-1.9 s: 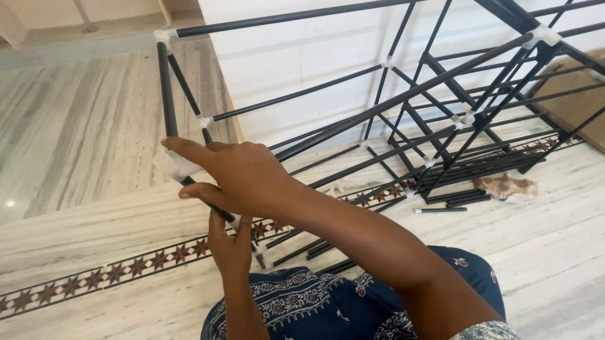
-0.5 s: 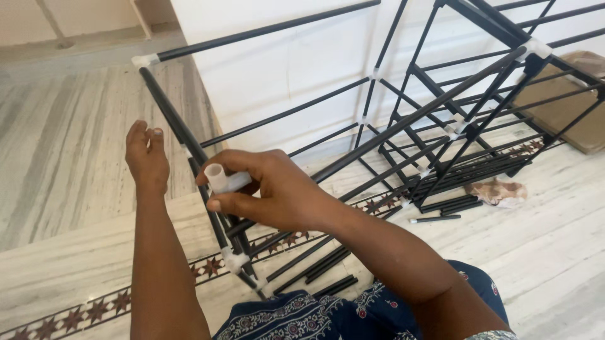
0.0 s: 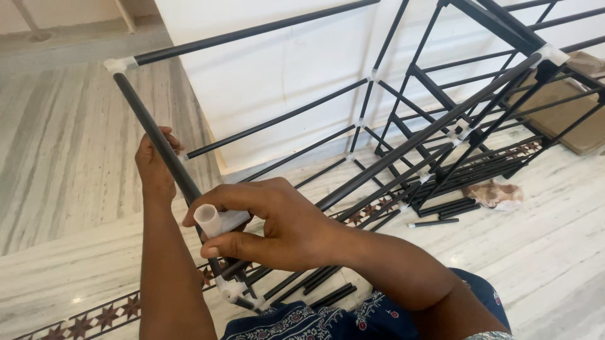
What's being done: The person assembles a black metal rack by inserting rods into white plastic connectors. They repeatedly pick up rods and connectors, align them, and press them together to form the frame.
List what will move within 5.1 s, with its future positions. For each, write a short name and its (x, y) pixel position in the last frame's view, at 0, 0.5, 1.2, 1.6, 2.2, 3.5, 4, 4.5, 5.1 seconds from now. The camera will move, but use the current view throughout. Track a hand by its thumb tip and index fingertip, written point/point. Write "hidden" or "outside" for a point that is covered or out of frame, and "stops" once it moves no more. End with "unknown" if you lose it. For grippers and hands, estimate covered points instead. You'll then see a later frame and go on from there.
white plastic corner connector: (217, 221) (217, 213) (223, 221) (49, 284) hidden (165, 243) (160, 235) (223, 210) (243, 212)
white plastic corner connector: (119, 65) (121, 64) (120, 64) (111, 73) (98, 63) (108, 70) stops
medium black rod: (156, 137) (155, 132) (160, 138) (79, 165) (43, 117) (129, 150) (127, 143) (157, 136) (167, 138)
long black rod: (257, 29) (254, 33) (257, 30) (283, 48) (301, 37) (263, 38) (265, 35) (244, 31) (243, 33)
short black rod: hidden hidden hidden (134, 115) (129, 108) (139, 126) stops
short black rod: (227, 262) (229, 255) (232, 253) (124, 308) (73, 326) (207, 264) (203, 258) (252, 235) (264, 238)
left hand: (163, 134)/(170, 131) (160, 135)/(171, 131) (168, 120)/(162, 124) (150, 109)/(159, 135) (141, 101)/(148, 130) (167, 148)/(163, 145) (166, 145)/(164, 141) (164, 150)/(161, 147) (166, 151)/(165, 149)
right hand: (207, 254)/(192, 222) (201, 251)/(186, 212) (251, 299)/(246, 266) (222, 320)/(216, 282) (232, 318)/(224, 280) (230, 313)/(223, 272) stops

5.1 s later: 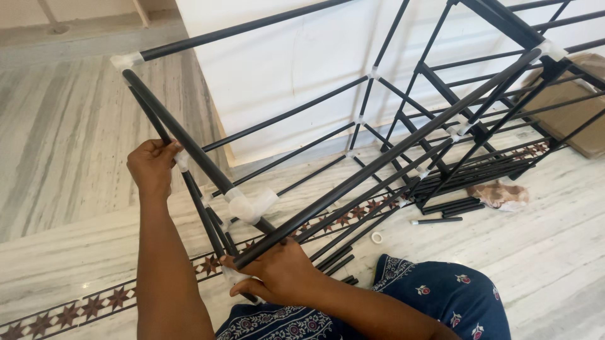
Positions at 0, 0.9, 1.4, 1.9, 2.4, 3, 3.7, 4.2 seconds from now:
white plastic corner connector: (249, 204) (251, 200) (248, 193) (267, 196) (282, 209) hidden hidden hidden
white plastic corner connector: (126, 61) (129, 58) (134, 56) (134, 53) (123, 53) outside (216, 258) (374, 222)
medium black rod: (177, 130) (178, 127) (181, 122) (190, 122) (193, 130) outside outside (346, 296)
long black rod: (253, 25) (257, 25) (262, 31) (261, 31) (248, 53) (140, 138) (514, 271) outside
short black rod: (152, 117) (152, 114) (153, 112) (150, 110) (127, 118) (36, 308) (239, 274) (350, 235)
short black rod: (268, 229) (268, 226) (264, 223) (275, 227) (281, 239) hidden hidden hidden
left hand: (176, 143)/(174, 141) (177, 142)/(174, 139) (172, 141)/(166, 127) (172, 138)/(169, 137) (139, 147)/(139, 146) (86, 302)/(90, 305) (254, 283)/(259, 276) (350, 245)/(349, 230)
right hand: (233, 297)/(225, 259) (232, 296)/(225, 259) (232, 295)/(225, 259) (232, 297)/(225, 260) (239, 307)/(227, 258) (364, 263)/(371, 250) outside/(390, 268) (458, 230)/(428, 225)

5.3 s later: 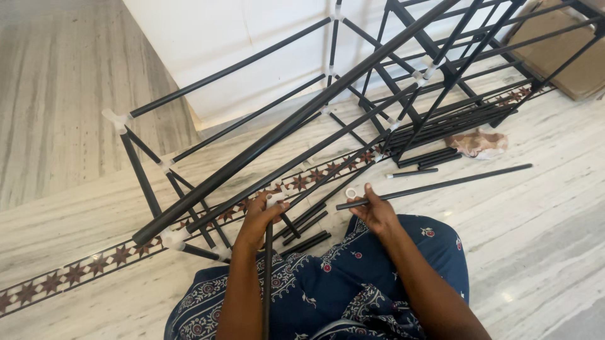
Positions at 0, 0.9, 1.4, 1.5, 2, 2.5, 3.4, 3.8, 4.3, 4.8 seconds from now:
white plastic corner connector: hidden hidden hidden hidden hidden outside outside (259, 336) outside (263, 336)
white plastic corner connector: (275, 199) (277, 197) (291, 200) (292, 201) (285, 200) (300, 202) (317, 201) (322, 201) (327, 203) hidden
medium black rod: (268, 279) (258, 282) (261, 284) (261, 284) (258, 287) (269, 279) (287, 273) (290, 267) (276, 276) (266, 260)
long black rod: (435, 186) (357, 208) stops
short black rod: (290, 225) (302, 217) (312, 213) (313, 215) (311, 229) hidden hidden hidden hidden hidden
left hand: (283, 205)/(283, 197) (281, 203)/(283, 192) (290, 206)/(295, 198) (293, 206)/(300, 200) (286, 206)/(292, 195) (294, 202)/(294, 223) (320, 209)/(310, 232) (322, 213)/(313, 232) (303, 204)/(294, 230) (270, 190)/(270, 215)
right hand: (369, 183)/(363, 194) (317, 222)/(315, 228) (310, 218)/(301, 213) (314, 219)/(305, 215) (323, 229)/(311, 225) (307, 215)/(304, 186) (312, 204)/(311, 205) (314, 203)/(316, 208) (326, 205)/(330, 199) (299, 314)/(279, 297)

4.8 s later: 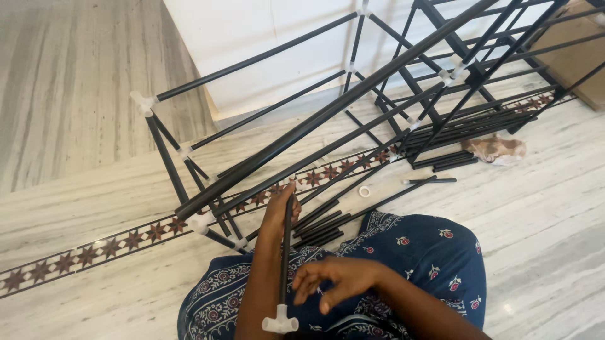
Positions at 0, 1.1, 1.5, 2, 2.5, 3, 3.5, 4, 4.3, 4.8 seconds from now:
white plastic corner connector: (281, 323) (392, 165) (399, 146) (380, 175) hidden hidden hidden hidden hidden hidden
medium black rod: (285, 250) (410, 212) (415, 194) hidden hidden hidden hidden hidden hidden hidden
left hand: (293, 181)/(291, 206) (343, 200)/(334, 186) (342, 211)/(338, 214) (314, 223)/(319, 213) (348, 233)/(349, 204) (344, 241)/(336, 228) (306, 206)/(308, 218) (316, 205)/(307, 196) (327, 230)/(326, 225) (302, 228)/(303, 230)
right hand: (323, 302)/(302, 285) (398, 158)/(386, 168) (395, 144)/(396, 155) (373, 178)/(374, 177) (348, 231)/(337, 228) (349, 228)/(345, 227) (354, 202)/(354, 199) (349, 218)/(341, 209) (345, 229)/(341, 223) (347, 218)/(346, 208)

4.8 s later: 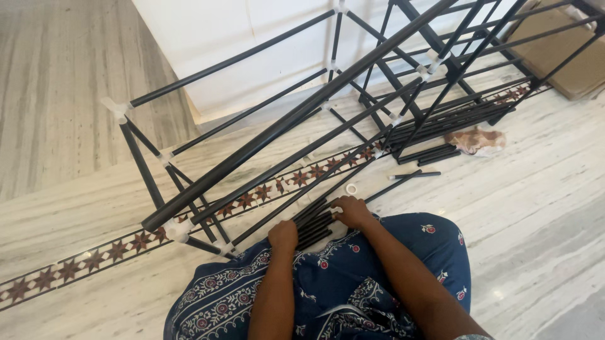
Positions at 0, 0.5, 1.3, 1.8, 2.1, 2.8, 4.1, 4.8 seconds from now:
black rod rack frame with white connectors: (279, 132) (279, 132) (265, 126) (267, 125) (257, 134) (256, 146) (255, 131) (255, 131)
long black rod: (304, 107) (304, 107) (304, 107) (304, 107) (304, 107) (243, 101) (216, 245) (260, 232)
white plastic corner connector: hidden outside outside outside outside outside (369, 201) hidden
medium black rod: hidden hidden outside outside outside outside (363, 117) (385, 142)
white plastic corner connector: hidden hidden hidden outside outside outside (353, 16) (378, 84)
short black rod: outside outside outside outside outside outside (286, 24) (303, 60)
left hand: (290, 229)/(291, 231) (324, 199)/(315, 194) (239, 154)/(224, 147) (404, 92)/(412, 53) (459, 29)/outside outside (353, 215)/(341, 205) (336, 210)/(346, 195)
right hand: (334, 217)/(332, 207) (337, 190)/(338, 189) (436, 107)/(441, 96) (401, 75)/(405, 59) (389, 98)/(392, 81) (393, 99)/(405, 74) (375, 114)/(351, 97) (395, 151)/(373, 135)

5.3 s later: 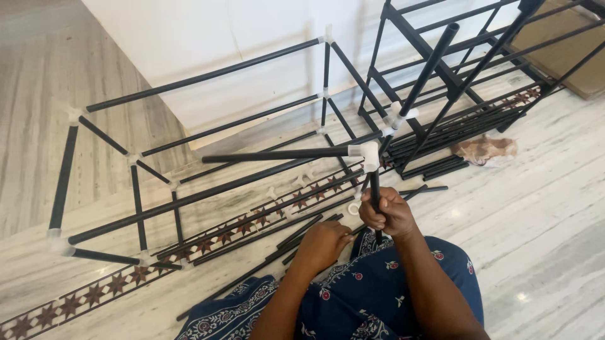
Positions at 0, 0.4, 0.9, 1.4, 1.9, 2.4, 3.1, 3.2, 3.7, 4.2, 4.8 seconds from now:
medium black rod: (376, 203) (378, 208) (397, 257) (367, 241) (329, 220) (305, 235) hidden hidden hidden hidden hidden
white plastic corner connector: (367, 154) (366, 158) (365, 260) (335, 271) (291, 205) (283, 210) (320, 224) (319, 226) (351, 202) hidden hidden
short black rod: (276, 155) (280, 163) (286, 197) (255, 219) (234, 256) (227, 256) (276, 265) (276, 265) hidden hidden hidden
left hand: (351, 239)/(349, 235) (291, 217)/(273, 198) (354, 261)/(350, 233) (319, 262)/(326, 251) (287, 210)/(280, 201) (277, 219)/(278, 204) (322, 233)/(317, 238) (325, 235)/(316, 243) (310, 239)/(308, 240) (310, 245)/(319, 228) (316, 243)/(321, 222)
right hand: (386, 200)/(365, 199) (386, 203)/(370, 213) (403, 260)/(385, 274) (374, 242)/(363, 242) (337, 222)/(336, 235) (315, 237)/(306, 228) (316, 220)/(322, 232) (319, 218)/(325, 227) (340, 201)/(347, 193) (374, 220)/(390, 218) (343, 198)/(346, 191)

